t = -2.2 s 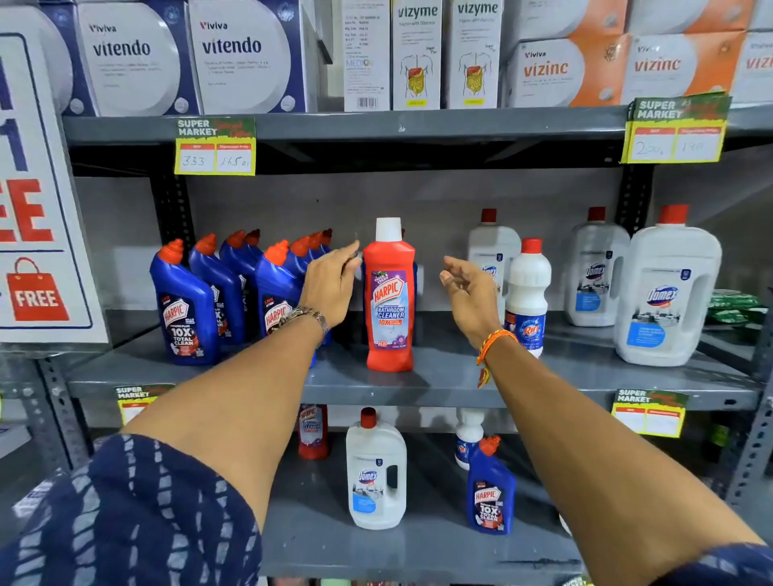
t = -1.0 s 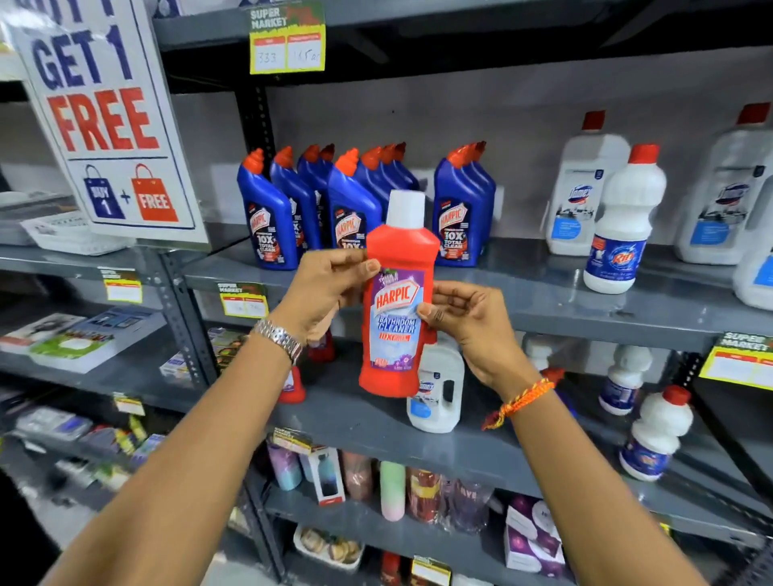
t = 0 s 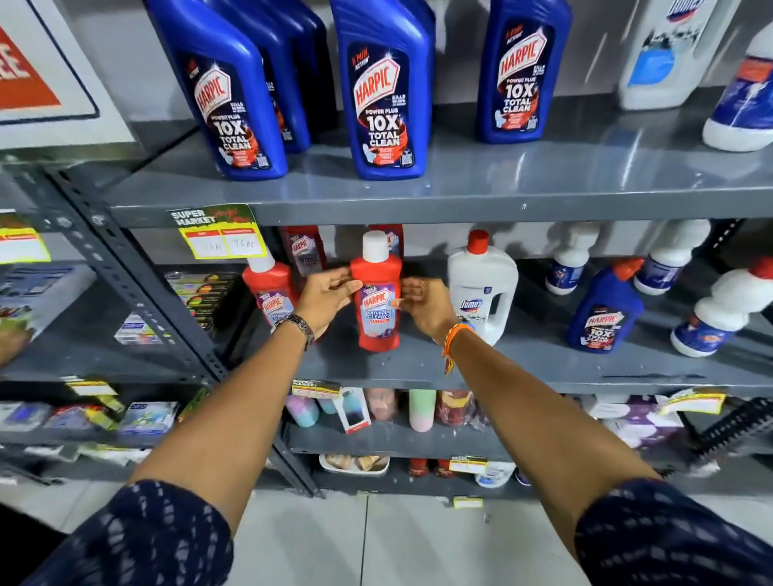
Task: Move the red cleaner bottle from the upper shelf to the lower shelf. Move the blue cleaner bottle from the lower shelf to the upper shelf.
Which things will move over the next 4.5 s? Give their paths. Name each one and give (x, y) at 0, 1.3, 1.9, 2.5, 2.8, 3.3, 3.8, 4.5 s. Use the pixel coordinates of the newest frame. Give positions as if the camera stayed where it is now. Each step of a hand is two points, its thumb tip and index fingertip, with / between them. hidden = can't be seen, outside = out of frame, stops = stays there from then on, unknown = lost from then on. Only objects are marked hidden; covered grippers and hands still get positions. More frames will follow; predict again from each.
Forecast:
blue Harpic toilet cleaner bottle: (605, 311) (605, 311) (605, 311) (605, 313) (602, 330) (608, 233) (550, 48) (520, 82)
left hand: (357, 290)/(358, 279) (426, 331)/(422, 319) (578, 310)/(566, 291) (582, 319)/(582, 304) (581, 335)/(580, 316) (577, 222)/(584, 191) (531, 14)/outside (504, 51)/(506, 34)
right hand: (399, 298)/(392, 292) (512, 357)/(503, 333) (636, 335)/(651, 313) (626, 334)/(620, 312) (634, 348)/(626, 319) (665, 253)/(663, 201) (613, 56)/(618, 11) (576, 75)/(567, 49)

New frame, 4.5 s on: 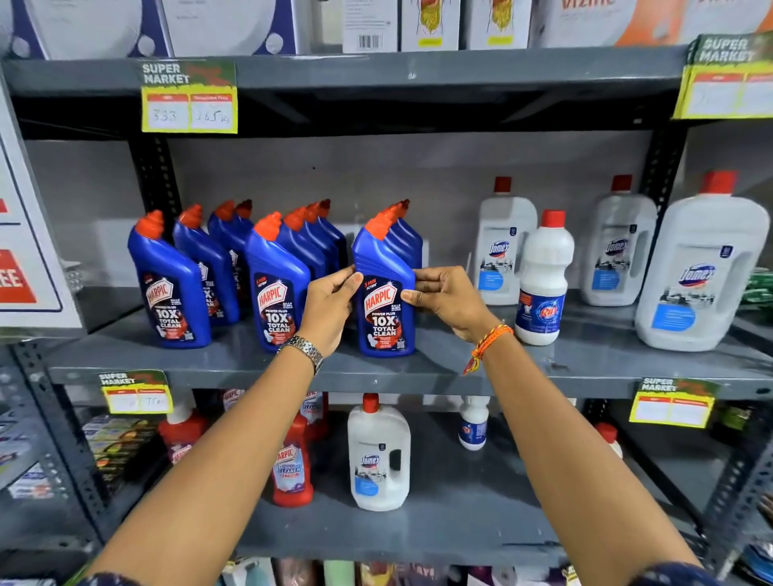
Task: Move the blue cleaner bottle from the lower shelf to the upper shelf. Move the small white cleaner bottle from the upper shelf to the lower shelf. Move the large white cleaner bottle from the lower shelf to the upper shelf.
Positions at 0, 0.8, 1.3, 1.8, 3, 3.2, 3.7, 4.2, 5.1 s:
blue Harpic toilet cleaner bottle: (384, 291) (369, 297) stops
small white Rin bottle: (543, 280) (543, 280) (545, 278) (564, 291) (499, 467) stops
left hand: (358, 280)/(365, 269) (519, 331)/(498, 281) (541, 338)/(525, 269) (561, 362)/(544, 285) (504, 522)/(482, 465) (498, 513)/(479, 464) (500, 512)/(483, 466) (494, 509)/(473, 459) (353, 458)/(348, 443)
right hand: (404, 297)/(402, 279) (583, 276)/(594, 255) (546, 262)/(550, 248) (569, 274)/(572, 251) (505, 473)/(507, 437) (505, 464)/(506, 432) (505, 468)/(503, 435) (505, 468)/(511, 429) (402, 465)/(404, 448)

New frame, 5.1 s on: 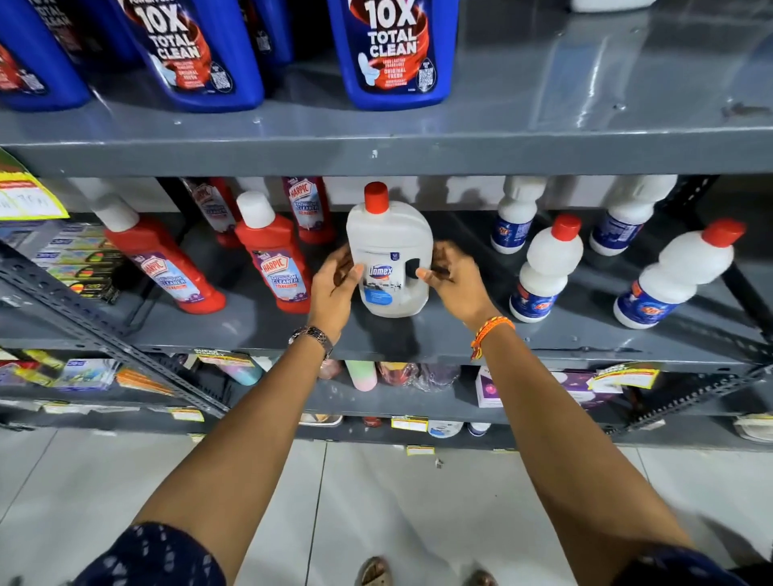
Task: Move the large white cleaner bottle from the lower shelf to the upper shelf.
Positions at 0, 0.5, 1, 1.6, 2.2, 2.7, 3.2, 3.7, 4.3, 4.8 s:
blue Harpic toilet cleaner bottle: (393, 36) (393, 36) (393, 36) (393, 36) (393, 36) (393, 36) (393, 36) (393, 36) (393, 36) outside
large white Domex bottle: (389, 255) (388, 275) (398, 311) outside outside outside outside outside outside outside
left hand: (360, 269)/(354, 251) (361, 297)/(356, 275) (358, 337)/(349, 311) outside outside outside outside outside outside (355, 93)/outside
right hand: (421, 275)/(425, 256) (424, 292)/(418, 270) (447, 326)/(440, 287) outside outside outside outside outside outside (399, 64)/(431, 4)

